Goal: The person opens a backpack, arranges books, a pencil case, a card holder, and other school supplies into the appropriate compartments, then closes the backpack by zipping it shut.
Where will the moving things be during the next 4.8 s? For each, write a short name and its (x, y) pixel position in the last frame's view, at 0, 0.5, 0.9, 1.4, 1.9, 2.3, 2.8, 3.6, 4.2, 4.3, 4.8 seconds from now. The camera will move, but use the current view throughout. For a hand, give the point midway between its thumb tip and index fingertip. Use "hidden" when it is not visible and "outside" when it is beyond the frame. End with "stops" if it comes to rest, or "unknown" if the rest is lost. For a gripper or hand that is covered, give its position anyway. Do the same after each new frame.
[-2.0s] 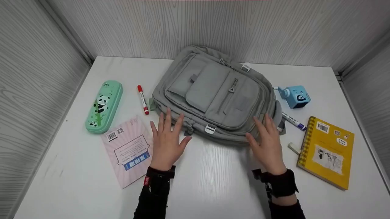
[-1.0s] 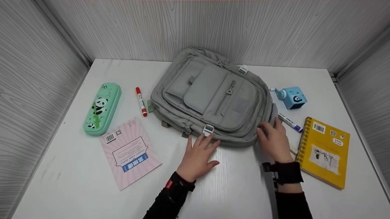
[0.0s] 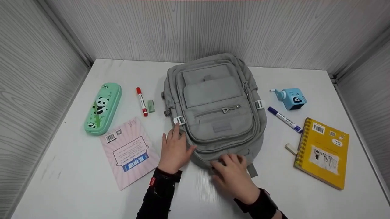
left hand: (188, 137) (179, 129) (184, 130) (216, 154) (213, 160) (212, 158) (212, 157) (214, 155) (220, 159) (219, 161) (205, 161)
right hand: (210, 167) (193, 169) (208, 153) (266, 113) (261, 123) (262, 128) (258, 146) (217, 164) (225, 156) stops

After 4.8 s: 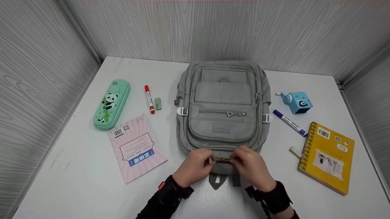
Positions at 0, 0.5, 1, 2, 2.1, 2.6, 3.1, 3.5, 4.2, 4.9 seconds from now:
left hand: (210, 159) (180, 140) (167, 120) (168, 103) (168, 105) (171, 114) (131, 145) (125, 149) (126, 153) (128, 149)
right hand: (229, 157) (231, 155) (232, 158) (231, 162) (231, 160) (229, 158) (232, 148) (239, 129) (241, 115) (242, 116)

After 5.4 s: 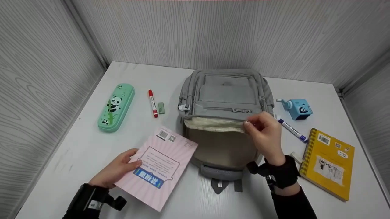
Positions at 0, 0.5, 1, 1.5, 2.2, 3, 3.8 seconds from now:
pink booklet: (158, 168) (214, 149) hidden hidden hidden hidden hidden
left hand: (145, 152) (193, 141) (208, 121) unknown
right hand: (244, 119) (244, 118) (243, 124) (244, 125) (240, 131) (282, 125) (334, 161)

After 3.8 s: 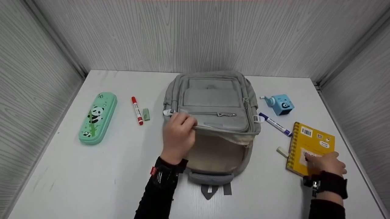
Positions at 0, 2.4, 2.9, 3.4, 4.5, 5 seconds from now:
yellow spiral notebook: (311, 152) (213, 140) hidden hidden hidden hidden
left hand: (187, 122) (188, 119) (187, 120) (188, 121) (168, 132) (160, 124)
right hand: (317, 151) (228, 119) unknown

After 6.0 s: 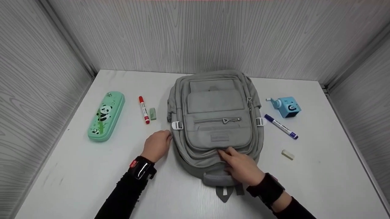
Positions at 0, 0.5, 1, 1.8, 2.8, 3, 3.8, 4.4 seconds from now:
gray backpack: (216, 125) (214, 122) (209, 116) (209, 115) (209, 114) (208, 114) stops
left hand: (168, 136) (177, 153) (193, 161) (195, 161) (189, 138) (184, 137) (190, 135) (230, 157)
right hand: (220, 156) (238, 145) (245, 131) (198, 160) (216, 157) (236, 158) (248, 157) (245, 154)

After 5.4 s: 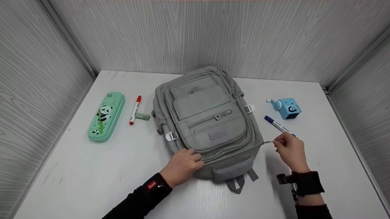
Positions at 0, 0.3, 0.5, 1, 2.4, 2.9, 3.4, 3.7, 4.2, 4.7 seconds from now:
gray backpack: (208, 123) (210, 121) (210, 122) (211, 121) (210, 121) (210, 121) (209, 121) (210, 120) (209, 121) (216, 116)
left hand: (194, 160) (182, 151) (175, 144) (195, 150) (218, 160) (216, 161) (212, 160) (212, 160) (210, 160) (179, 142)
right hand: (272, 139) (267, 150) (257, 159) (234, 170) (253, 131) (257, 116) (256, 111) (250, 102) (246, 109) (247, 134)

